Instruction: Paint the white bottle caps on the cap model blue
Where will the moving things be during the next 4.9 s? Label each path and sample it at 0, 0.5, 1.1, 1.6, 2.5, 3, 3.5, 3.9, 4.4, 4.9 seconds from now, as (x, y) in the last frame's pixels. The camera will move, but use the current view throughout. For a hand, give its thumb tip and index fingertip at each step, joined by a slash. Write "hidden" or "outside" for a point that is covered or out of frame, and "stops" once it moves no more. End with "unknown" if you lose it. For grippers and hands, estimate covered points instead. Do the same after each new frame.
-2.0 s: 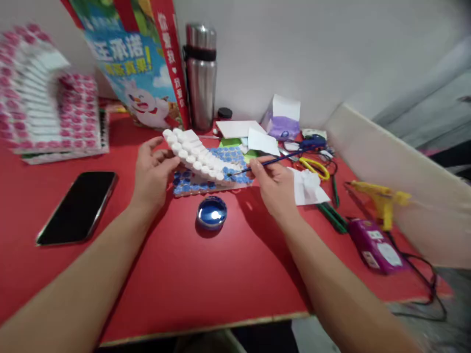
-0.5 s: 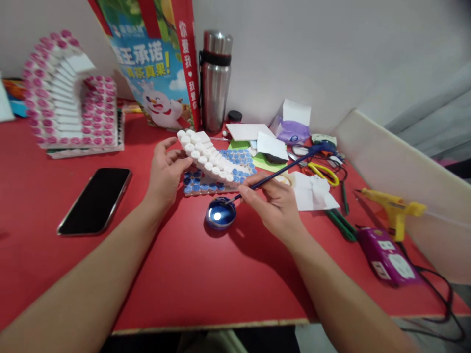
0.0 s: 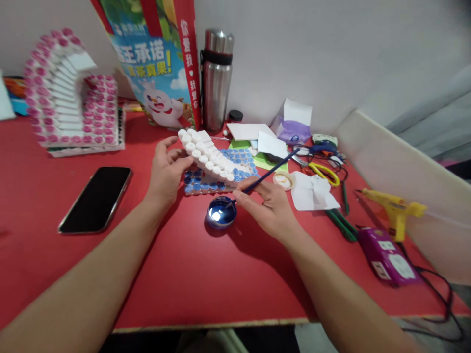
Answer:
blue paintbrush: (266, 176) (283, 174) (290, 171) (290, 171) (311, 154) (294, 160) (290, 160) stops
right hand: (233, 191)/(235, 198) (245, 185)/(248, 194) (249, 181)/(252, 190) (251, 181)/(254, 191) (283, 146)/(276, 156) (260, 162)/(257, 170) (257, 164)/(254, 171) (255, 165)/(253, 171) (259, 161)/(257, 169) (258, 161)/(256, 169)

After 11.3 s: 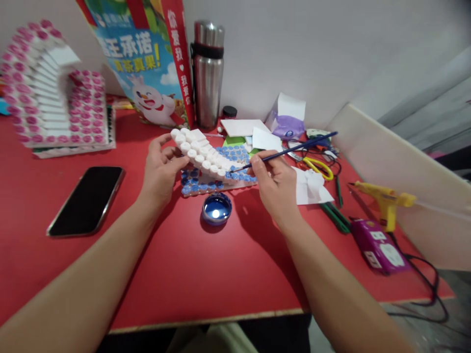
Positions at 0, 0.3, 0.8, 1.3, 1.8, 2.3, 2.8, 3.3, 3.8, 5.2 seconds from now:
blue paintbrush: (283, 153) (282, 153) (282, 153) (278, 154) (285, 153) (284, 153) (281, 153) (285, 151) (286, 152) (252, 163)
right hand: (254, 156)/(251, 163) (252, 158)/(250, 166) (249, 159)/(247, 166) (247, 160)/(246, 169) (251, 157)/(250, 165) (250, 158)/(248, 166) (251, 159)/(249, 168) (254, 158)/(252, 167) (260, 155)/(257, 163) (227, 179)/(232, 192)

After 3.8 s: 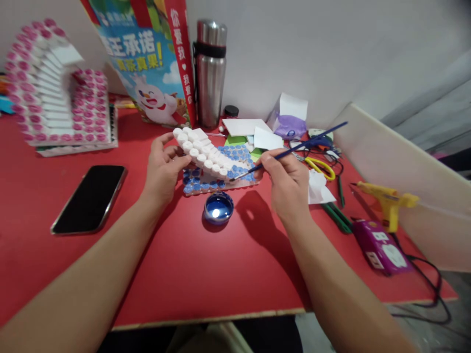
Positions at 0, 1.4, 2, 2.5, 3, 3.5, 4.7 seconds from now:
blue paintbrush: (288, 152) (255, 163) (273, 157) (283, 153) (289, 156) (282, 156) (286, 155)
right hand: (262, 155)/(259, 163) (229, 178)/(234, 191) (243, 171)/(243, 183) (248, 168)/(247, 180) (254, 154)/(249, 162) (247, 156)/(244, 163) (250, 154)/(246, 163)

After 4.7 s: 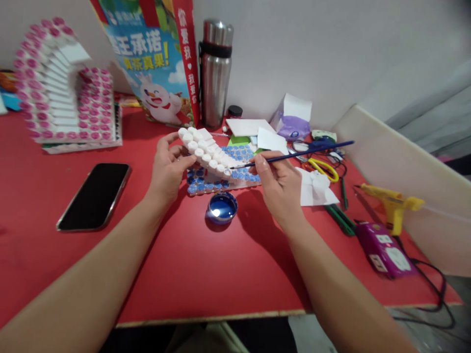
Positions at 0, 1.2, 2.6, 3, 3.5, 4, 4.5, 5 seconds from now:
right hand: (255, 155)/(250, 164) (253, 158)/(248, 167) (249, 159)/(245, 167) (247, 160)/(243, 168) (248, 160)/(244, 168) (252, 158)/(248, 167) stops

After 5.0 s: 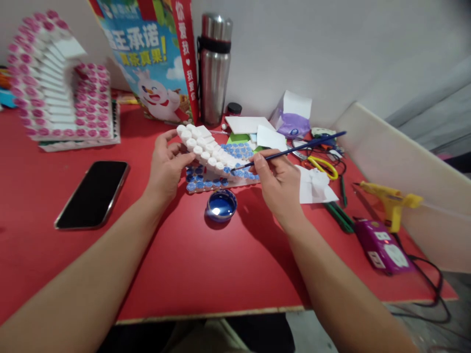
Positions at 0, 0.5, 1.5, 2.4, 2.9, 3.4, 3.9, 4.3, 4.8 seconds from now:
blue paintbrush: (288, 151) (286, 153) (291, 150) (295, 112) (274, 123) stops
right hand: (255, 155)/(250, 163) (252, 156)/(248, 165) (257, 152)/(252, 161) (254, 123)/(255, 140) (242, 129)/(244, 146) (240, 131)/(242, 146) stops

